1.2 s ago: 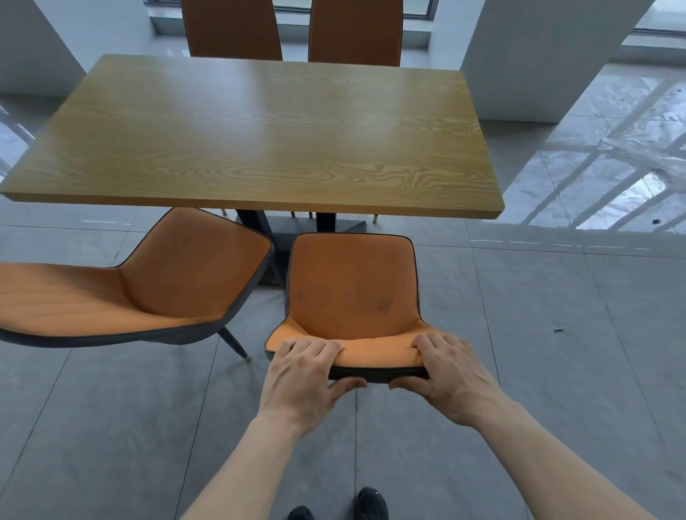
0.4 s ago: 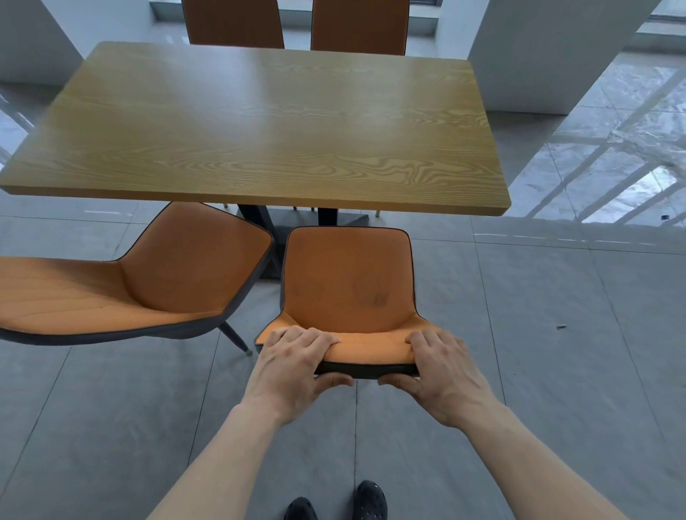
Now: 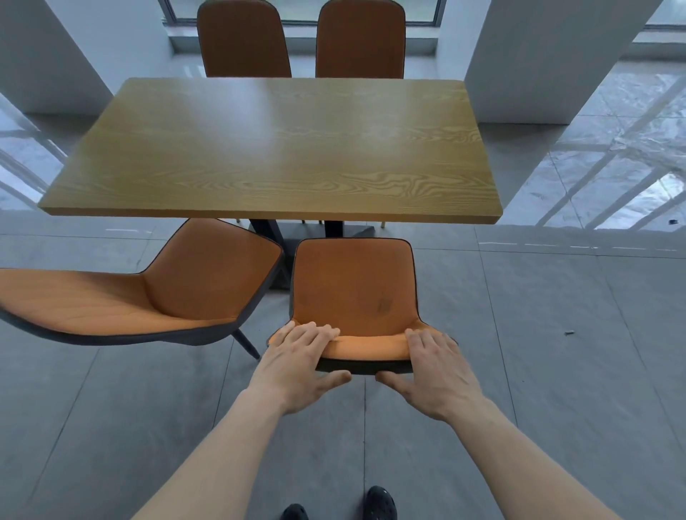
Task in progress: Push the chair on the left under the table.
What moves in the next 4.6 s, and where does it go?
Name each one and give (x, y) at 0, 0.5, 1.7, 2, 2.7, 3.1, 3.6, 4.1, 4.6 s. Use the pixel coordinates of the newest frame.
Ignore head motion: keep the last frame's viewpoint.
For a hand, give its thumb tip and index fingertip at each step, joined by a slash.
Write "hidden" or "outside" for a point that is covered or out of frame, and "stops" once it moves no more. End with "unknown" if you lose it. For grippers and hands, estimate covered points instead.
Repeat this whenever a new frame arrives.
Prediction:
orange padded chair: (182, 292) (182, 292) (184, 288) (190, 291) (201, 306) stops
left hand: (352, 369)/(339, 324) (161, 339)/(166, 289) outside/(23, 277) (6, 329)/(31, 308) (42, 359)/(64, 333) (42, 359)/(58, 339) (48, 360)/(61, 340) (47, 361)/(65, 338) (41, 361)/(68, 326)
right hand: (374, 369)/(407, 324) (211, 344)/(270, 300) (16, 322)/(76, 307) (40, 338)/(94, 318) (81, 362)/(130, 332) (85, 361)/(129, 333) (84, 363)/(130, 336) (88, 365)/(134, 335) (78, 366)/(130, 331)

